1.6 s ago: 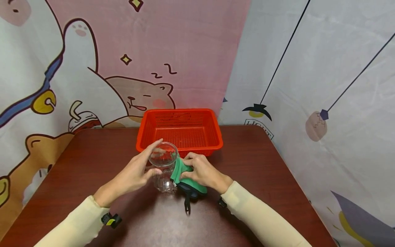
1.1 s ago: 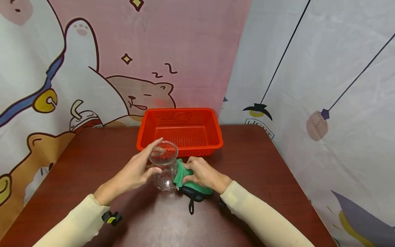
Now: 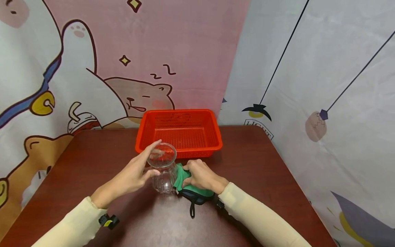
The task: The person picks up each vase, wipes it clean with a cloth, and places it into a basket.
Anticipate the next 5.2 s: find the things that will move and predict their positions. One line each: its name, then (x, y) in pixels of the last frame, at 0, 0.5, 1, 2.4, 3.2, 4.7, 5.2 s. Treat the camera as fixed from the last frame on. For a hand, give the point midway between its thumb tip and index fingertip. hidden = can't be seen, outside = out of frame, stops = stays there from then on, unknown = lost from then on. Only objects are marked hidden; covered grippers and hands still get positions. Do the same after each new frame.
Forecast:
green cloth with black trim: (192, 185) (191, 184) (189, 182) (185, 168) (184, 171) (188, 180) (191, 185)
right hand: (184, 182) (183, 179) (182, 173) (181, 159) (180, 165) (182, 173) (185, 183)

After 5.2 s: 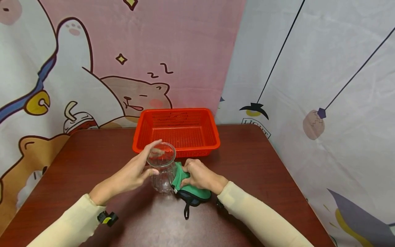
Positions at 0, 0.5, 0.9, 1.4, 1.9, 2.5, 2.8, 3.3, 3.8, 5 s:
green cloth with black trim: (189, 185) (190, 185) (189, 185) (190, 184) (188, 181) (186, 178) (184, 175) (183, 167) (180, 166) (185, 177)
right hand: (183, 183) (184, 185) (181, 182) (181, 177) (179, 173) (178, 169) (177, 166) (178, 160) (178, 159) (178, 169)

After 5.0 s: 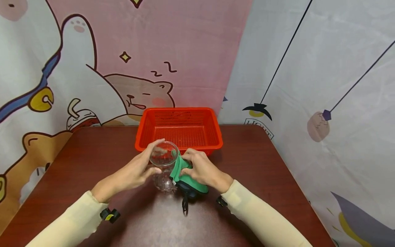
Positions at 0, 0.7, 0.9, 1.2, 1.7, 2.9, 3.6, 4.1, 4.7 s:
green cloth with black trim: (188, 176) (192, 182) (193, 184) (193, 184) (193, 184) (187, 177) (184, 169) (180, 168) (185, 173)
right hand: (181, 168) (185, 179) (187, 181) (187, 180) (185, 177) (181, 167) (183, 156) (181, 156) (182, 165)

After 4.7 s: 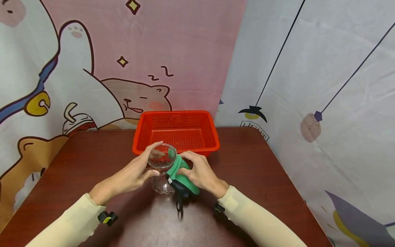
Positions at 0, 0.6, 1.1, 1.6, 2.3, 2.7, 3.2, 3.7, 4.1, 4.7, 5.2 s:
green cloth with black trim: (182, 175) (187, 182) (191, 186) (191, 186) (192, 185) (190, 184) (187, 180) (184, 177) (184, 169) stops
right hand: (179, 167) (181, 175) (185, 183) (184, 179) (184, 179) (183, 175) (181, 171) (179, 165) (181, 159) stops

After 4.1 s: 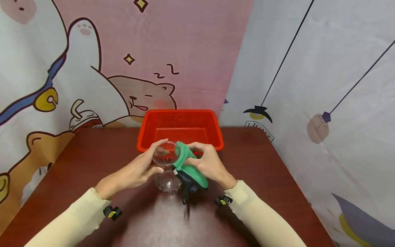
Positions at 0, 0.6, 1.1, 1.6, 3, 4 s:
right hand: (185, 157) (186, 156) (188, 157) (194, 157) (194, 159) (182, 164)

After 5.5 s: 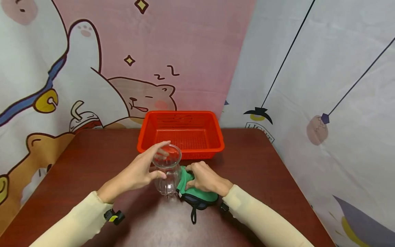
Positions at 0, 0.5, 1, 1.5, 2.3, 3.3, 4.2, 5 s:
green cloth with black trim: (195, 188) (195, 188) (193, 185) (189, 179) (186, 172) (185, 175) (189, 182) (194, 189)
right hand: (188, 184) (187, 182) (186, 177) (183, 168) (184, 161) (183, 166) (185, 176) (188, 183)

